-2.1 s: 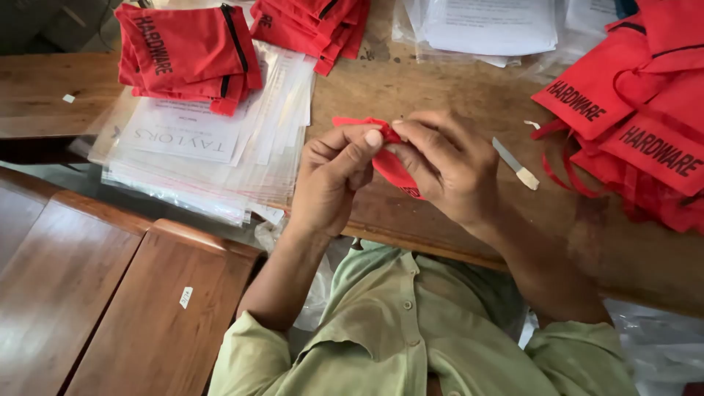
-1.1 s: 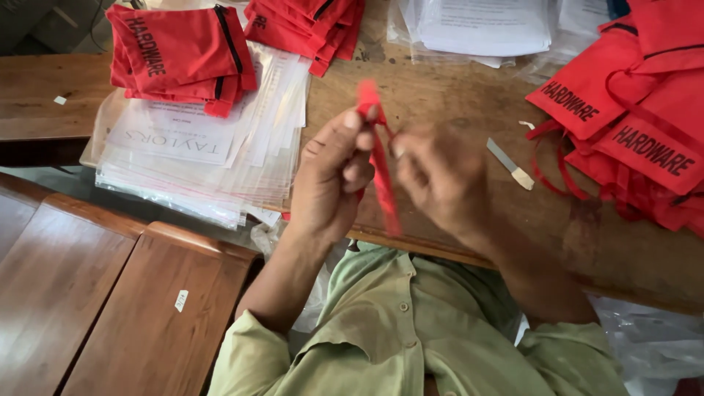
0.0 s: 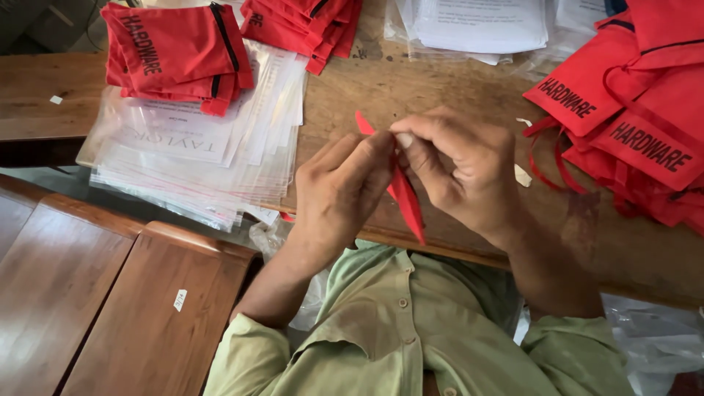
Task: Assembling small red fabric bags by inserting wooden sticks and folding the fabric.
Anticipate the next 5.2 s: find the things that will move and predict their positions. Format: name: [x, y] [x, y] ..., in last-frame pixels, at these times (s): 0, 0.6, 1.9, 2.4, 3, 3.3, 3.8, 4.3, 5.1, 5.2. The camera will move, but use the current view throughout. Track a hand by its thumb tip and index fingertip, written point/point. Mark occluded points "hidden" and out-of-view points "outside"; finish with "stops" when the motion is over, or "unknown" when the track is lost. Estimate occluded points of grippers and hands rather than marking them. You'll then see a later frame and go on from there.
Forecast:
red HARDWARE fabric bag: [401, 189] [384, 200] [433, 213] [401, 190] [442, 72] [488, 115] stops
cutter blade with taped handle: [520, 174] [520, 174] [520, 174] [520, 174] [520, 174] [519, 169] [517, 162] [549, 169] [401, 245] [414, 247]
long red ribbon: [394, 145] [403, 158] [472, 146] [435, 158] [400, 156] [389, 180] [435, 207] [403, 227] [398, 265] [404, 269]
left hand: [386, 160]/[389, 133] [397, 179]/[398, 157] [417, 166]/[432, 169] [400, 164]/[407, 168] [384, 178]/[382, 176] [370, 205]/[367, 200] [427, 234]/[428, 234] [385, 259]/[383, 244] [377, 278]/[384, 276] [382, 283]/[390, 280]
right hand: [405, 134]/[400, 125] [424, 153]/[413, 157] [528, 149]/[527, 146] [466, 155]/[479, 134] [465, 70]/[448, 60] [486, 136]/[487, 113] [531, 190]/[548, 189] [563, 186]/[565, 178] [433, 270]/[433, 255] [446, 274]/[447, 259]

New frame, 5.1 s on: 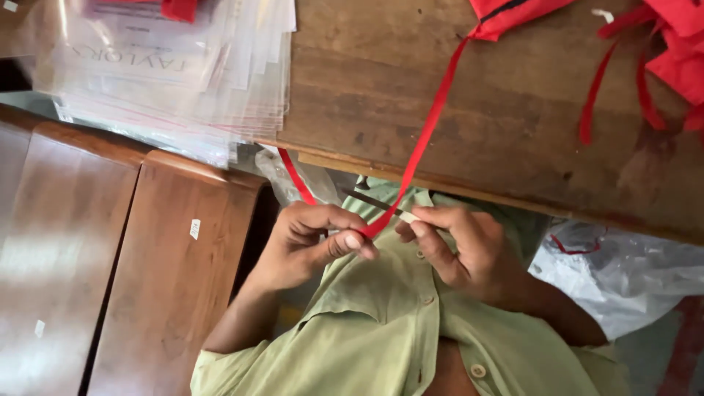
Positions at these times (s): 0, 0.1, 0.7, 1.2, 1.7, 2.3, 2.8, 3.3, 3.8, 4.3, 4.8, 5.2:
red HARDWARE fabric bag: [515, 11] [515, 11] [515, 11] [515, 11] outside hidden hidden hidden hidden hidden hidden hidden
red HARDWARE fabric bag: hidden hidden hidden hidden hidden hidden hidden outside [355, 54] [363, 54] [382, 97] [386, 99]
cutter blade with taped handle: [383, 206] [397, 211] [595, 241] [505, 110] [487, 123] stops
long red ribbon: [380, 224] [388, 226] [429, 186] [239, 216] [335, 128] [346, 119] [349, 146] [350, 151] [312, 193] [384, 185] [423, 187] [432, 166]
left hand: [355, 241]/[364, 236] [361, 244]/[372, 239] [409, 180]/[430, 172] [170, 167]/[89, 156] [320, 134]/[324, 110] [329, 133]/[332, 118] [338, 159]/[343, 136] [338, 160]/[339, 142] [400, 159]/[414, 172] [366, 139]/[378, 125] [395, 179]/[407, 171] [395, 177]/[400, 156]
right hand: [420, 229]/[422, 212] [435, 237]/[437, 220] [570, 236]/[574, 228] [537, 117]/[544, 112] [519, 9]/outside outside unknown

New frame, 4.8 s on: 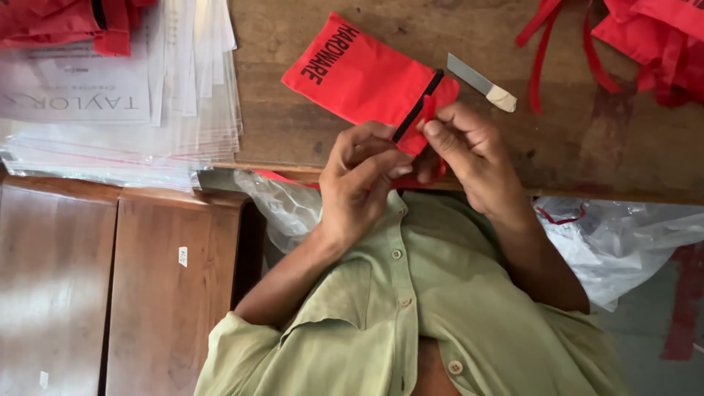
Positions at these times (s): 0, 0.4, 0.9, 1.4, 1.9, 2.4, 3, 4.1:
long red ribbon: [427, 171] [434, 146] [434, 145] [434, 146] [435, 143] [434, 142] [305, 196] [427, 195]
left hand: [397, 166]/[407, 157] [395, 165]/[398, 143] [401, 161]/[402, 141] [406, 166]/[407, 146] [407, 158]/[411, 141] [407, 157]/[409, 141] [407, 149]/[408, 137] [423, 143]/[426, 131]
right hand: [434, 124]/[423, 130] [436, 110]/[423, 120] [433, 112]/[420, 119] [432, 111]/[421, 118] [433, 108]/[420, 115] [433, 109]/[420, 116] [450, 108]/[442, 113] [477, 155]/[474, 168]

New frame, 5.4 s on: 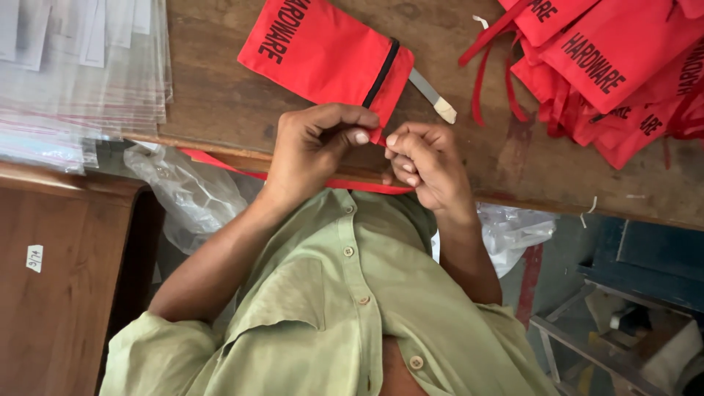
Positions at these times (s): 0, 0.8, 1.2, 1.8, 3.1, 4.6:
red HARDWARE fabric bag: [327, 57] [327, 57] [326, 56] [325, 54] [329, 40] [333, 8]
long red ribbon: [363, 187] [355, 182] [351, 179] [357, 181] [348, 172] [352, 122]
left hand: [364, 130]/[371, 118] [364, 133]/[371, 120] [367, 132]/[370, 120] [369, 133]/[369, 117] [327, 125]/[330, 119] [349, 136]/[342, 125]
right hand: [396, 137]/[395, 154] [392, 131]/[391, 148] [387, 134]/[382, 149] [391, 141]/[387, 142] [357, 137]/[363, 106] [371, 86]/[371, 78]

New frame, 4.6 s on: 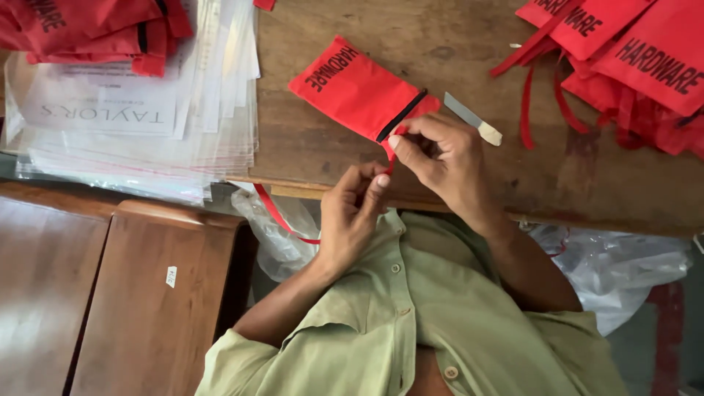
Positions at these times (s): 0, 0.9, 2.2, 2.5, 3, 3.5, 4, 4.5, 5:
red HARDWARE fabric bag: [361, 91] [377, 225] [367, 215] [371, 216] [370, 227] [373, 234] [384, 236] [392, 216] [388, 229]
long red ribbon: [387, 167] [377, 216] [376, 175] [379, 177] [361, 184] [384, 176] [400, 183] [415, 175] [287, 215]
left hand: [386, 178]/[384, 171] [368, 228]/[372, 205] [355, 168]/[365, 154] [358, 177]/[372, 166] [362, 184]/[356, 178] [360, 164]/[375, 172] [381, 178]/[377, 164] [372, 193]/[371, 190] [395, 199]/[408, 191]
right hand: [396, 138]/[397, 132] [391, 268]/[379, 261] [385, 145]/[374, 159] [384, 150]/[378, 180] [379, 196]/[388, 183] [391, 178]/[405, 165] [417, 171]/[424, 174] [437, 146]/[440, 157] [409, 195]/[402, 202]

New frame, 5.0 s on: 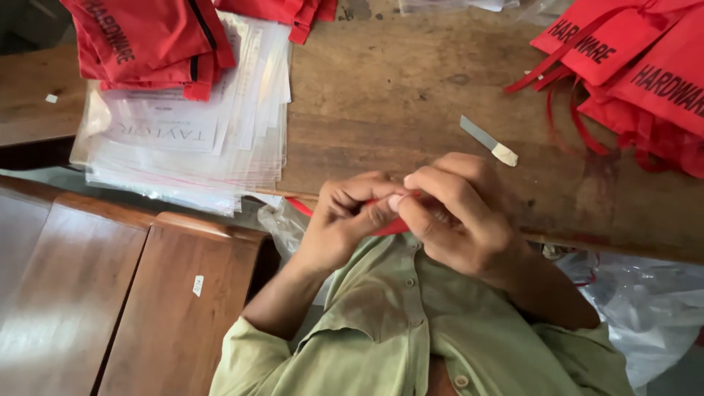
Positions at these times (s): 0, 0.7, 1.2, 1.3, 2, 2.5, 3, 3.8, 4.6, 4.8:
red HARDWARE fabric bag: [391, 223] [414, 217] [408, 216] [406, 217] [398, 219] [403, 216] [408, 217] [399, 116] [426, 57] [426, 57]
long red ribbon: [301, 207] [410, 190] [407, 182] [407, 183] [295, 201] [302, 205] [305, 205] [379, 171] [375, 183] [374, 185]
left hand: [399, 198]/[412, 193] [394, 198]/[400, 182] [397, 193]/[398, 175] [397, 194]/[396, 178] [397, 201]/[396, 185] [396, 183]/[401, 186] [399, 183]/[409, 187] [373, 186]/[375, 185] [364, 199]/[372, 202] [363, 203]/[379, 205]
right hand: [409, 192]/[399, 194] [420, 173]/[417, 172] [414, 191]/[423, 162] [412, 193]/[424, 167] [409, 193]/[406, 179] [413, 183]/[414, 173] [423, 187]/[430, 177] [460, 118]/[449, 90] [495, 155]/[509, 148] [493, 151]/[514, 140]

